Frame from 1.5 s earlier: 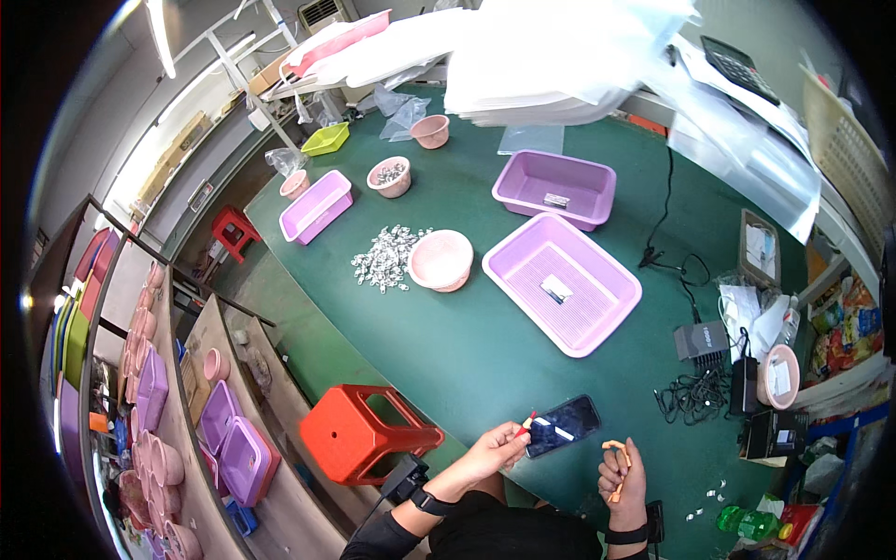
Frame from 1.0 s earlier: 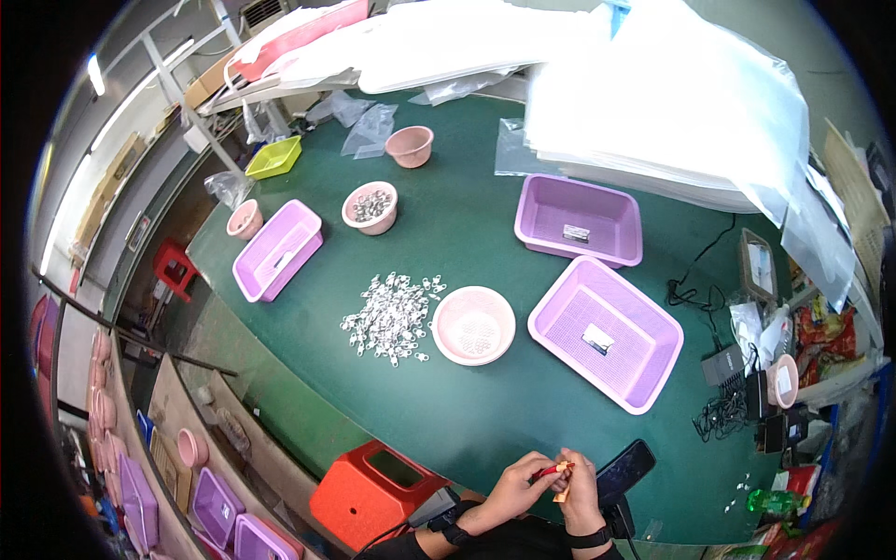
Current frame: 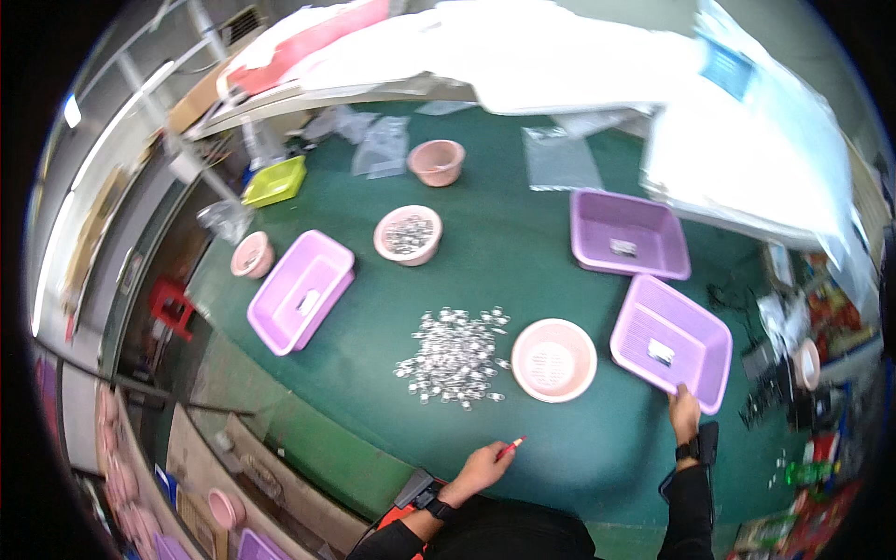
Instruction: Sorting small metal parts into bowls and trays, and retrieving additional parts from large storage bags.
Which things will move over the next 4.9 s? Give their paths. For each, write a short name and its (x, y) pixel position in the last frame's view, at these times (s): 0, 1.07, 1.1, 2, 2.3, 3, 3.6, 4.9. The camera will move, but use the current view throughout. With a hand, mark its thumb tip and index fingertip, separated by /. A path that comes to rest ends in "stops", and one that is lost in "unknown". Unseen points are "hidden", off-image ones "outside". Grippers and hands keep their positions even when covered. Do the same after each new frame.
small red utility knife: (510, 448) hidden hidden (579, 430) stops
large purple perforated basket: (671, 343) (667, 374) (663, 357) hidden hidden hidden hidden hidden
purple plastic tray: (629, 235) (629, 235) (629, 235) (608, 231) (451, 280) (289, 287) (329, 433) outside
purple plastic tray: (301, 291) (301, 291) (301, 291) (301, 291) (301, 291) (301, 291) (321, 442) outside
left hand: (513, 453)/(507, 451) (572, 408)/(572, 392) (565, 389)/(566, 371) (560, 264)/(564, 268) (409, 367)/(422, 366) (274, 348)/(262, 358) (333, 510)/(341, 506) outside
right hand: (670, 393)/(679, 387) (680, 454)/(684, 443) (676, 447)/(684, 434) (636, 492)/(635, 493) (624, 469)/(625, 467) (535, 437)/(538, 435) (497, 432)/(502, 429) (526, 464)/(530, 459)

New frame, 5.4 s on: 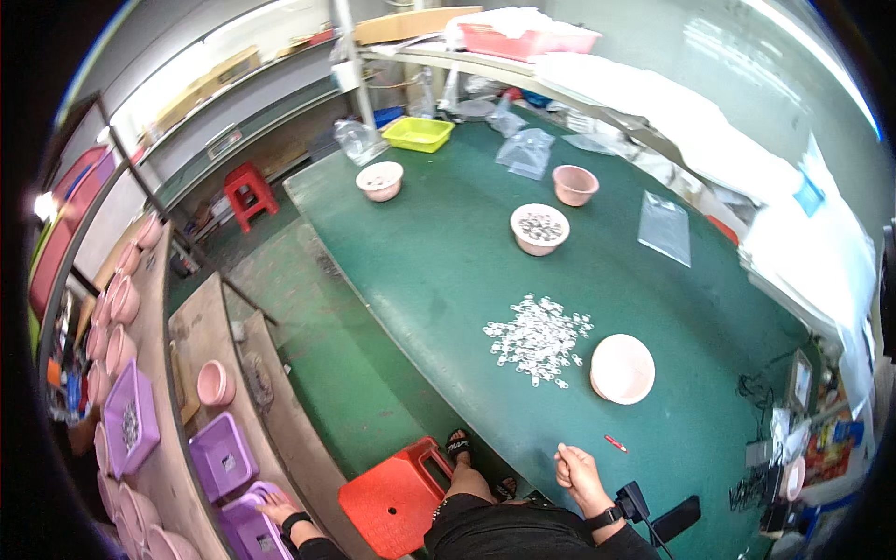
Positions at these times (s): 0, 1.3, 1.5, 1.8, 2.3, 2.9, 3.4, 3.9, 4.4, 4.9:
left hand: (253, 506)/(262, 499) outside outside outside outside unknown
right hand: (562, 449)/(561, 461) outside outside outside unknown

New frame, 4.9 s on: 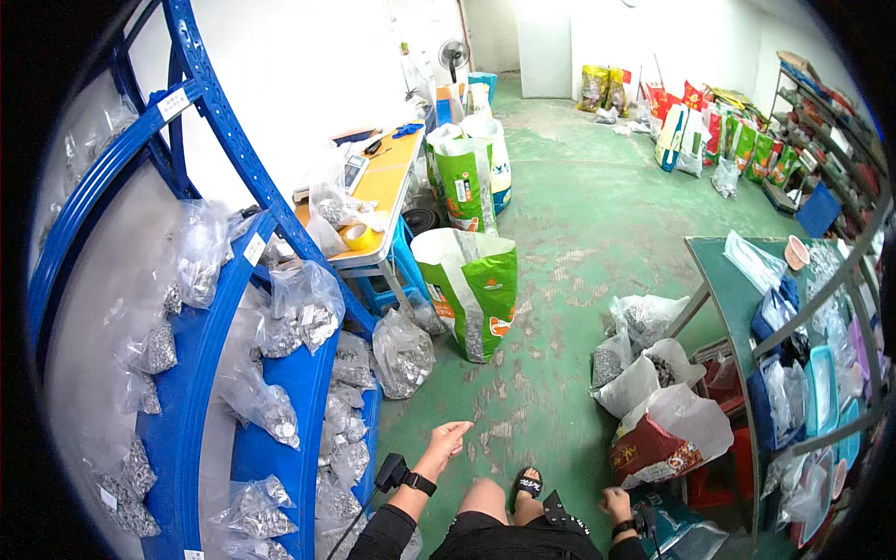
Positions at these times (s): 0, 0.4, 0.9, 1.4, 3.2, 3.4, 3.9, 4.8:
green woven sack of metal parts: (468, 294) (468, 294) (475, 293) (478, 285) (459, 175) stops
left hand: (466, 424)/(471, 427) (468, 299)/(459, 285) (473, 325)/(472, 328) (482, 303)/(477, 309) (495, 101)/(499, 102) (480, 93)/(484, 95) (464, 73)/(464, 74) (431, 114)/(425, 114)
right hand: (602, 494)/(603, 494) (604, 405)/(601, 411) (615, 367)/(614, 375) (614, 336)/(613, 344) (522, 79)/(522, 80) (493, 81)/(491, 84) (463, 76)/(461, 76) (444, 89)/(442, 88)

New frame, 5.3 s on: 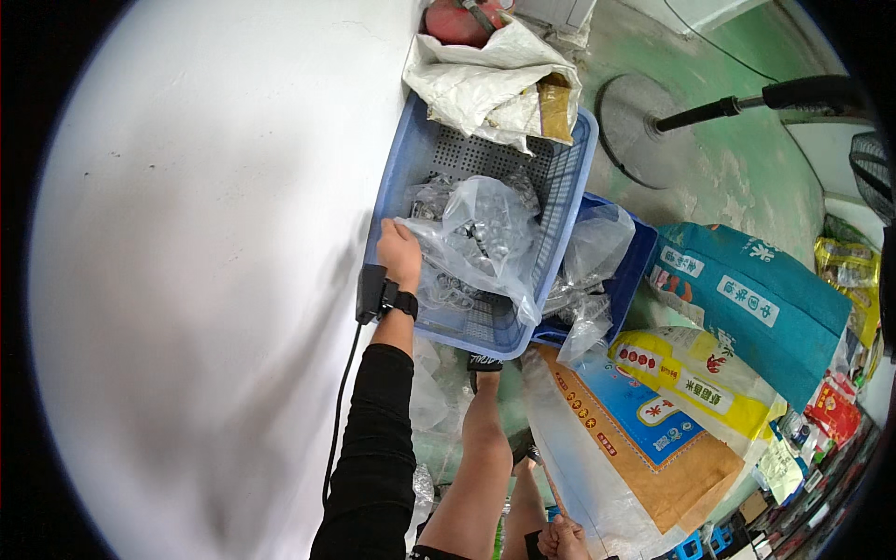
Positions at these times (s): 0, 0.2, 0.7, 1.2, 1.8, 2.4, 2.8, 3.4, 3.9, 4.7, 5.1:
clear plastic bag of metal parts: (479, 241) (472, 250) (488, 261) (584, 392) hidden hidden hidden hidden hidden hidden hidden
left hand: (401, 224)/(401, 233) (406, 232)/(410, 246) (572, 281)/(567, 278) (573, 547)/(577, 536) outside (747, 542)/(744, 548) (803, 484)/(801, 490) (847, 422)/(844, 425) (860, 392)/(860, 396) (873, 338)/(873, 341) (877, 332)/(875, 334)
right hand: (560, 519)/(559, 537) (558, 520)/(557, 539) (562, 527)/(556, 545) outside outside outside (768, 528)/(766, 528) (789, 470)/(786, 470) (833, 425)/(831, 426) (834, 397)/(834, 399) (853, 374)/(852, 375)

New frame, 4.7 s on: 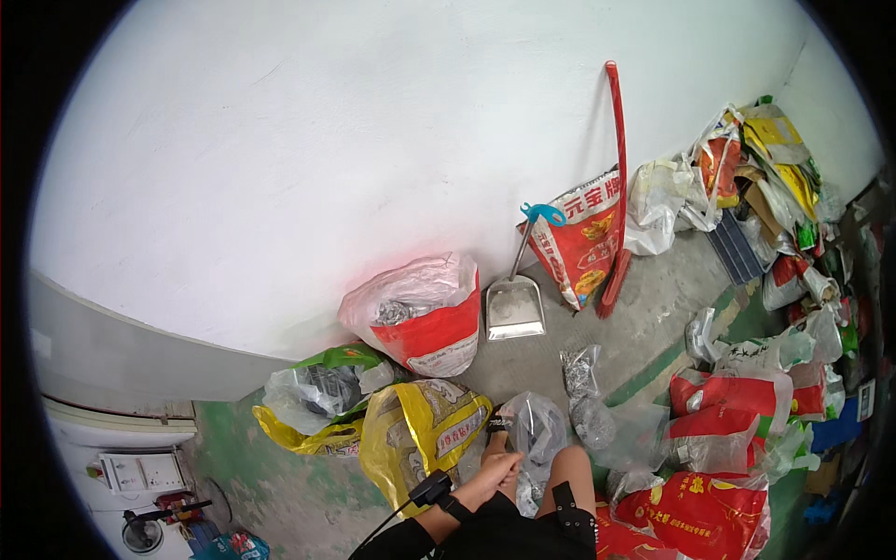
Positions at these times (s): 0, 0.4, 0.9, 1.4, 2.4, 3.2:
crumpled white sack: (658, 206) (658, 206) (658, 206) (658, 206) (663, 205) (686, 199)
left hand: (520, 449)/(513, 466) (554, 396)/(547, 415) (673, 298)/(671, 306) (696, 227)/(695, 233) (656, 188)/(656, 192) (676, 174)/(675, 171)
right hand: (609, 544)/(604, 552) (630, 486)/(624, 491) (714, 373)/(708, 376) (733, 353)/(729, 357) (741, 319)/(739, 324) (715, 325)/(708, 326)

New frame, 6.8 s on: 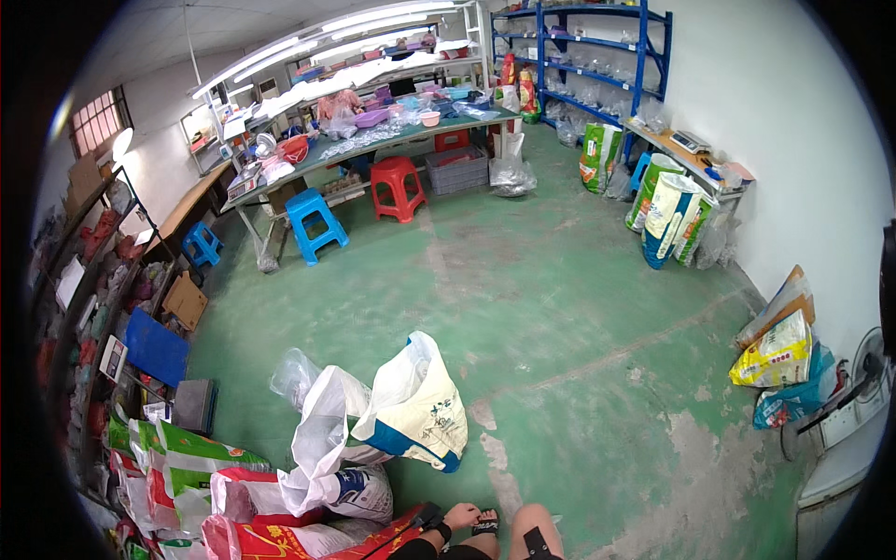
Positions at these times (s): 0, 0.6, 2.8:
left hand: (477, 511)/(478, 516) (496, 402)/(495, 409) (339, 270)/(341, 279)
right hand: outside (623, 368)/(623, 374) (341, 201)/(343, 204)

